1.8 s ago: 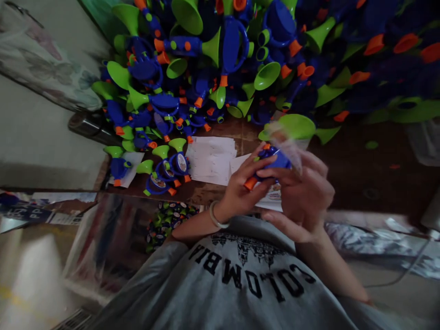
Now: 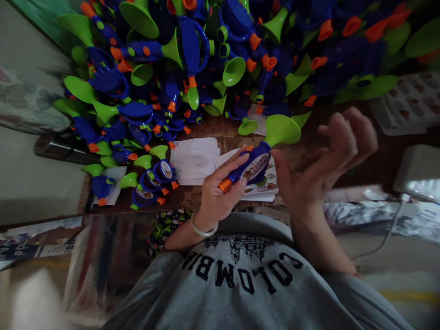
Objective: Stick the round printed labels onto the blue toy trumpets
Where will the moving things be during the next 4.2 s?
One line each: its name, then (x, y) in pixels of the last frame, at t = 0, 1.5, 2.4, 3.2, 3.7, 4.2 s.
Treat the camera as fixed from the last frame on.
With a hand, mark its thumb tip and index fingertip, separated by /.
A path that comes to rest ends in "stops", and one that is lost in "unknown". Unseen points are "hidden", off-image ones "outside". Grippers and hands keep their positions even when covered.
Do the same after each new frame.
blue toy trumpet: (256, 162) (140, 170) stops
white sticker sheet: (249, 176) (236, 167) (239, 182) (237, 169) (231, 173) (205, 155)
oval printed label: (256, 167) (135, 172) stops
oval printed label: hidden hidden hidden (262, 182) (255, 186) (275, 172)
oval printed label: hidden hidden hidden (304, 127) (278, 146) (324, 154)
left hand: (252, 182)/(254, 156) (231, 147)/(230, 132) (237, 156)/(243, 137) (221, 140)/(219, 129) (222, 142)/(221, 130) (205, 133)/(208, 126)
right hand: (259, 162)/(278, 134) (255, 171)/(251, 152) (264, 175)/(257, 176) (270, 181)/(316, 157) (265, 183)/(298, 156) (283, 182)/(284, 177)

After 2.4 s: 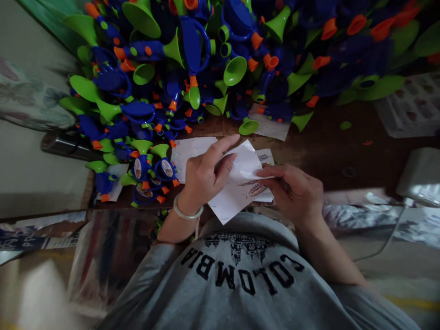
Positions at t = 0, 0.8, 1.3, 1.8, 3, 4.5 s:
blue toy trumpet: hidden hidden hidden hidden (321, 110) (246, 167)
white sticker sheet: (235, 182) (233, 169) (227, 173) (205, 154) (195, 160) (195, 160)
oval printed label: hidden (258, 182) (251, 186) (273, 172) hidden (253, 173)
oval printed label: hidden (301, 128) (275, 147) (322, 156) outside (318, 109)
left hand: (234, 156)/(240, 137) (219, 139)/(218, 128) (221, 142)/(220, 130) (206, 132)/(209, 125) (242, 164)/(248, 147) (255, 189)/(241, 151)
right hand: (262, 175)/(255, 176) (267, 181)/(310, 159) (262, 183)/(293, 158) (280, 183)/(281, 177) (349, 107)/outside (267, 164)/(335, 119)

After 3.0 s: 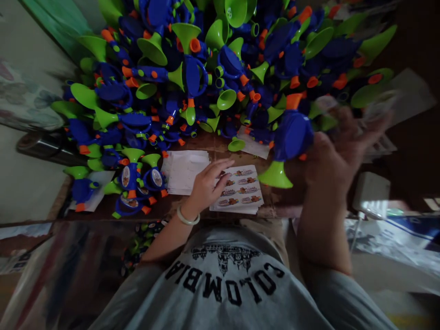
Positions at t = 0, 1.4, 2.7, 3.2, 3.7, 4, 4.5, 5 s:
blue toy trumpet: (291, 138) (230, 179) (229, 178) (248, 163) (222, 174) (223, 176) (219, 177) (221, 174)
oval printed label: hidden (240, 184) (234, 184) (244, 168) hidden hidden hidden hidden
oval printed label: (379, 108) (282, 140) (284, 134) (298, 129) (251, 168) (233, 183) (233, 182) (230, 181)
left hand: (230, 177)/(236, 162) (241, 198)/(230, 165) (234, 198)/(222, 175) (230, 185)/(230, 166) (235, 192)/(225, 161) (228, 192)/(223, 165) (231, 196)/(226, 169) (227, 190)/(222, 172)
right hand: (310, 138)/(388, 104) (251, 177)/(297, 147) (242, 173)/(289, 146) (256, 165)/(303, 134) unknown

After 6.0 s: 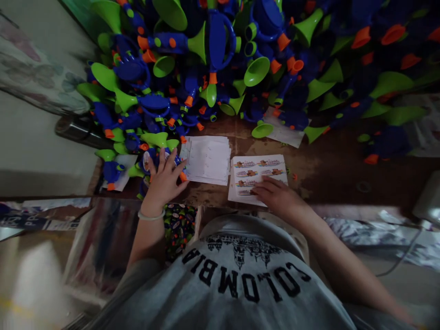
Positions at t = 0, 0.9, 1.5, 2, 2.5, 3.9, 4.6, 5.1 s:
blue toy trumpet: (167, 159) (177, 160) stops
blue toy trumpet: (388, 143) (388, 143) (388, 143) (388, 143) (388, 143) (416, 139) (264, 175) (264, 168)
white sticker sheet: (258, 177) (269, 162) (270, 176) (262, 175) (259, 180) (273, 195) stops
oval printed label: hidden hidden hidden hidden hidden hidden (308, 119) (274, 174)
oval printed label: hidden hidden hidden hidden (279, 144) hidden (408, 97) (379, 117)
left hand: (187, 179)/(189, 163) (246, 178)/(245, 163) (253, 181)/(250, 177) (259, 178)/(253, 186) (244, 171)/(246, 174) (256, 174)/(259, 164) (257, 182)/(256, 160) (265, 195)/(257, 165)
right hand: (261, 196)/(250, 191) (290, 185)/(288, 165) (289, 179)/(285, 176) (263, 186)/(257, 187) (260, 182)/(285, 154) outside (295, 160)/(407, 106) (284, 172)/(375, 129)

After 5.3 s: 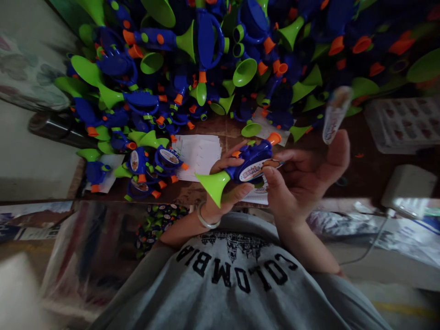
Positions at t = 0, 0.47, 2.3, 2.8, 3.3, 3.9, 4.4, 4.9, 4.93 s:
blue toy trumpet: (250, 164) (250, 164) (248, 162) (249, 161) (253, 161) (259, 170) stops
oval printed label: (336, 114) (328, 115) (340, 105) (359, 110) (297, 151) (260, 175) (258, 176) stops
left hand: (253, 186)/(242, 163) (250, 184)/(241, 164) (246, 183)/(239, 169) (243, 173)/(233, 157) unknown
right hand: (264, 169)/(342, 129) (265, 166)/(339, 128) (266, 157)/(327, 127) (278, 148)/(332, 120) (243, 181)/(273, 151) (275, 170)/(281, 165) (270, 169)/(275, 166) (266, 168)/(271, 161) (265, 168)/(275, 157)

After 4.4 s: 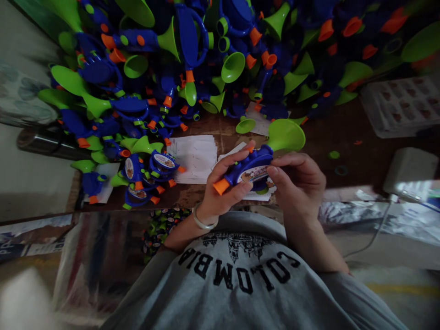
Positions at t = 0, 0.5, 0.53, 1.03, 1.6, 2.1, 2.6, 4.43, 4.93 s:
blue toy trumpet: (253, 170) (250, 169) (250, 170) (127, 152) (134, 166) stops
blue toy trumpet: (324, 98) (324, 98) (324, 98) (324, 98) (324, 98) (324, 98) (324, 98) (324, 98) (313, 126)
white sticker sheet: (244, 172) (244, 172) (244, 172) (244, 172) (238, 170) (250, 163) (243, 171) (252, 171) (252, 171)
oval printed label: (254, 175) (252, 175) (252, 175) (186, 170) (132, 165) stops
left hand: (252, 190)/(246, 154) (253, 191)/(251, 162) (254, 191)/(252, 163) (163, 162)/(145, 144) (191, 171)/(180, 151) (239, 177)/(239, 168) (248, 175)/(243, 166) (232, 171)/(219, 146) (272, 180)/(264, 149)
right hand: (265, 167)/(270, 163) (261, 166)/(266, 159) (260, 166)/(269, 154) (257, 161)/(273, 136) (249, 167)/(249, 142) (271, 150)/(283, 129) (252, 170)/(247, 167) (345, 88)/(393, 68) (296, 126)/(323, 104)

